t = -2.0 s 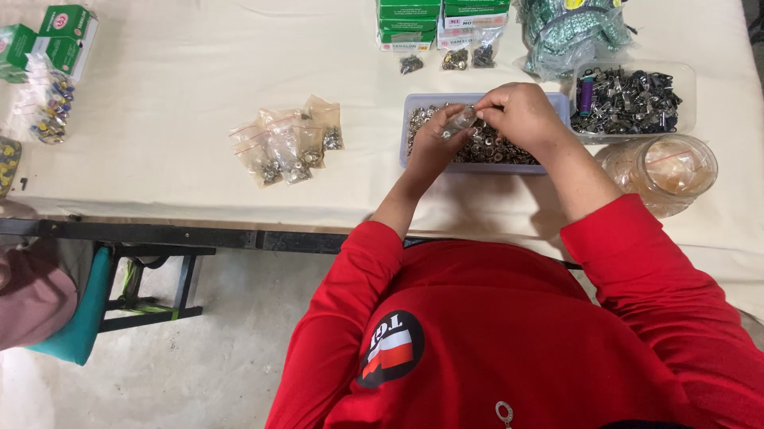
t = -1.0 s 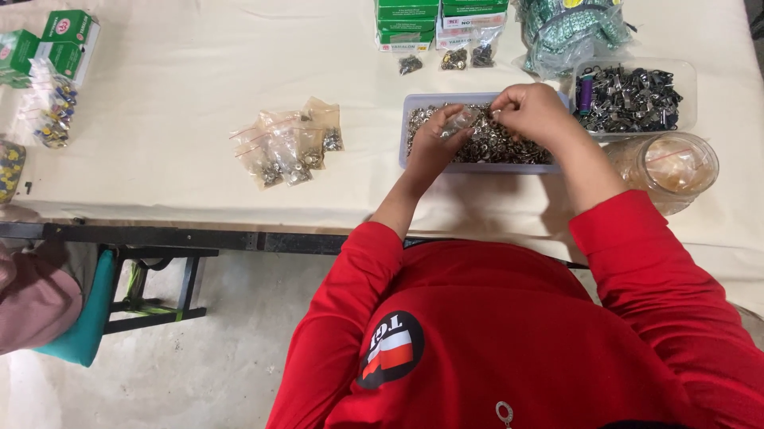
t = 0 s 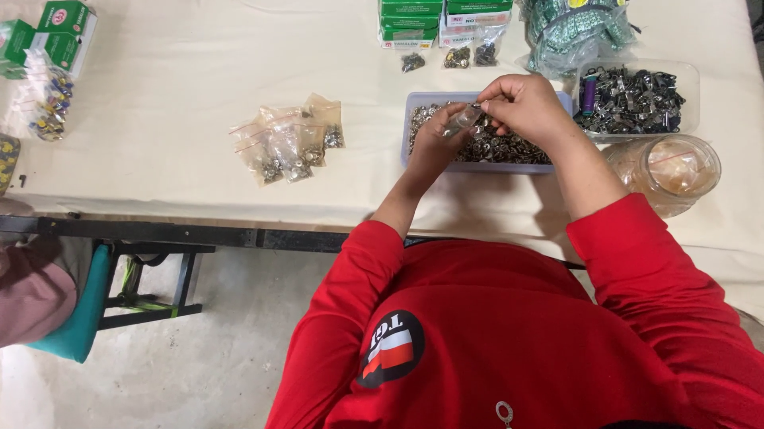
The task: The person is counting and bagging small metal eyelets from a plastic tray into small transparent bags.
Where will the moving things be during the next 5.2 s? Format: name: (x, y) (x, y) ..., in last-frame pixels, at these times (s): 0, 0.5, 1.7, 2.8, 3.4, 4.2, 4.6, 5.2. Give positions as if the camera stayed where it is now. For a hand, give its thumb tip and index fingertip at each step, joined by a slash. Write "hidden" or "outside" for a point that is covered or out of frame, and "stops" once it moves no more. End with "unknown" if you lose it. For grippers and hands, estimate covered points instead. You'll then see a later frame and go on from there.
small clear zip bag: (462, 122) (462, 123) (397, 169) (241, 157) (240, 164) stops
small clear zip bag: hidden hidden hidden hidden (654, 134) (498, 168) (484, 178) (468, 190)
left hand: (474, 131)/(465, 107) (473, 131)/(466, 106) (404, 181)/(407, 172) (228, 163)/(189, 157) (422, 157)/(406, 115) (482, 170)/(494, 175) (475, 235)/(477, 230) (459, 179)/(464, 175)
right hand: (483, 105)/(478, 105) (491, 109)/(470, 108) (494, 184)/(486, 165) (659, 173)/(670, 149) (683, 130)/(692, 132) (520, 156)/(512, 135) (506, 205)/(503, 207) (499, 198)/(489, 171)

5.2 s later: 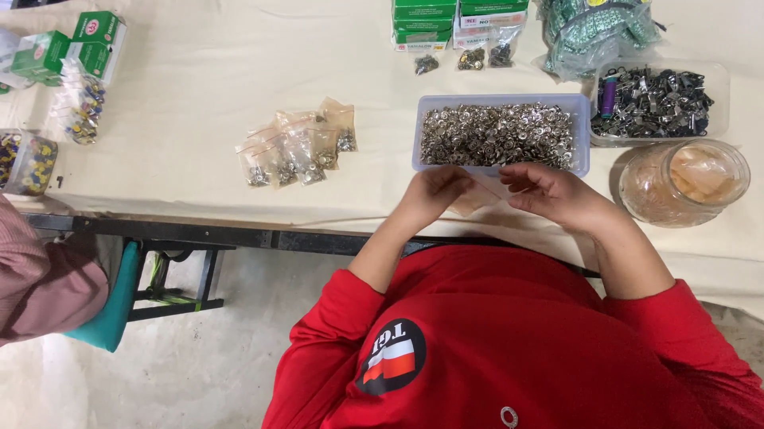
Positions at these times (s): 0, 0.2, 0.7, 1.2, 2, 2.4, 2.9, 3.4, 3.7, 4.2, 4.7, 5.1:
small clear zip bag: (477, 193) (477, 189) (482, 191) (476, 197) (480, 193) (481, 215) (466, 226) (445, 122) (456, 124) (455, 126) (466, 129) (468, 129)
left hand: (468, 182)/(474, 178) (462, 176)/(468, 172) (476, 192)/(479, 183) (478, 183)/(477, 175) (484, 194)/(483, 184) (491, 215)/(504, 194) (482, 225)/(494, 199) (457, 135)/(448, 103) (467, 137)/(458, 107) (465, 134)/(460, 108) (477, 139)/(472, 110) (478, 139)/(475, 112)
right hand: (509, 202)/(500, 174) (507, 187)/(498, 179) (508, 184)/(503, 178) (495, 195)/(488, 178) (496, 192)/(491, 183) (489, 218)/(478, 209) (489, 215)/(478, 207) (508, 163)/(522, 137) (513, 156)/(510, 140) (519, 132)/(512, 116) (524, 132)/(513, 127) (510, 123)/(507, 114)

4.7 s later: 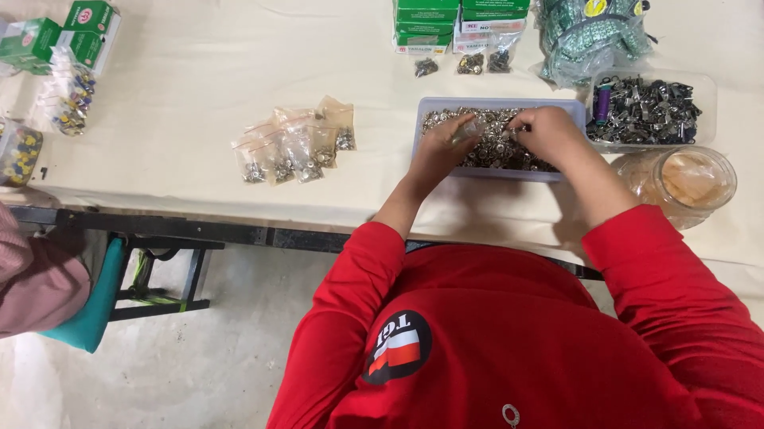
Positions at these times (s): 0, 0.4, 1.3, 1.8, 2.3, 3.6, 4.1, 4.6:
right hand: (521, 136)/(511, 131) (510, 126)/(507, 118) (489, 122)/(479, 115) (491, 125)/(479, 118) (493, 128)/(478, 122) (509, 134)/(503, 128) (491, 128)/(483, 123) (486, 125)/(483, 116)

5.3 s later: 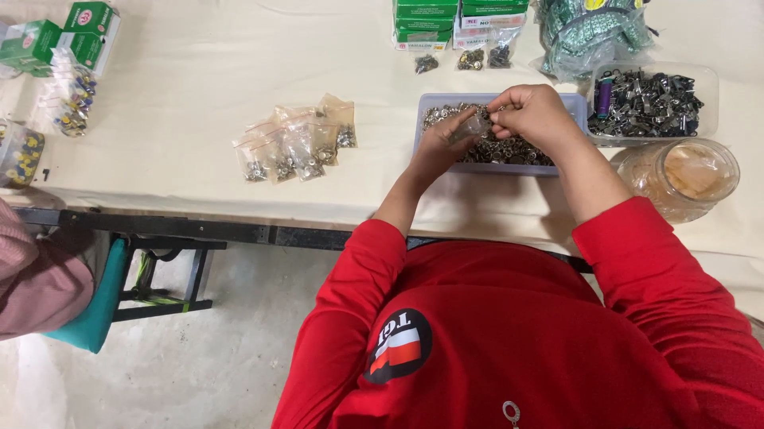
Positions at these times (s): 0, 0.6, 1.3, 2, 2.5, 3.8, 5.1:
right hand: (495, 118)/(490, 110) (497, 112)/(487, 107) (508, 138)/(506, 134) (499, 119)/(491, 117) (493, 126)/(485, 116) (507, 116)/(502, 111) (490, 120)/(485, 117)

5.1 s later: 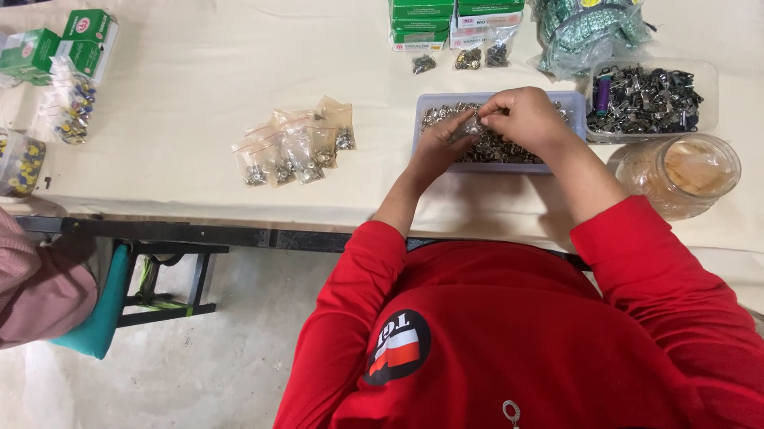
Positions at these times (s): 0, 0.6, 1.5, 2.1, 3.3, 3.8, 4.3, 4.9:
small clear zip bag: (467, 129) (467, 123) (474, 132) (398, 178) (251, 163) (263, 166) stops
small clear zip bag: hidden hidden hidden hidden hidden (698, 168) (692, 130) (492, 171)
left hand: (478, 139)/(476, 108) (471, 124)/(466, 90) (488, 156)/(493, 122) (411, 185)/(411, 169) (262, 191)/(226, 171) (320, 146)/(274, 113) (448, 164)/(449, 133) (513, 191)/(499, 135)
right hand: (488, 119)/(483, 116) (492, 119)/(476, 108) (497, 116)/(494, 115) (496, 187)/(489, 167) (688, 175)/(692, 161) (710, 169)/(703, 164) (749, 107)/(729, 112) (510, 156)/(501, 171)

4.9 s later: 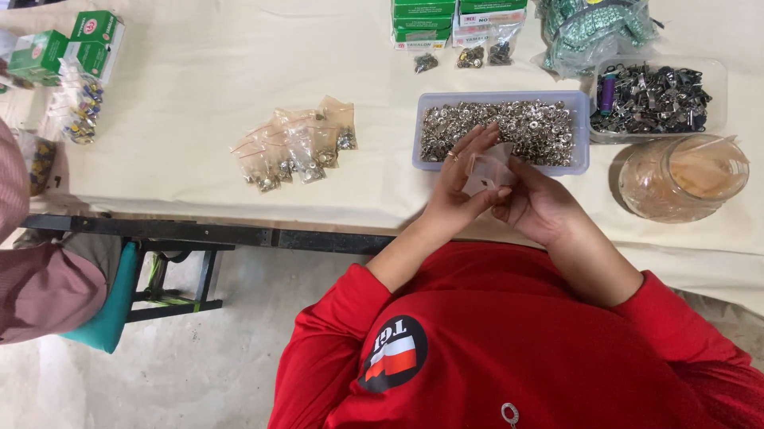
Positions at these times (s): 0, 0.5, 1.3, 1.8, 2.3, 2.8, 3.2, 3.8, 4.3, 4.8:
small clear zip bag: (489, 170) (478, 174) (472, 197) (470, 206) (470, 200) (464, 228) (465, 227) (464, 225) (445, 153) (455, 117)
left hand: (510, 191)/(495, 134) (492, 189)/(484, 171) (482, 217)/(490, 188) (489, 222)/(489, 190) (480, 219)/(484, 190) (479, 237)/(484, 212) (484, 230)/(486, 210) (477, 223)/(491, 204) (452, 162)/(458, 134) (464, 124)/(458, 96)
right hand: (509, 155)/(499, 170) (513, 172)/(502, 151) (490, 205)/(481, 186) (488, 210)/(480, 204) (506, 190)/(502, 178) (480, 236)/(460, 201) (486, 219)/(465, 173) (486, 214)/(470, 164) (512, 121)/(498, 100) (497, 150)/(481, 132)

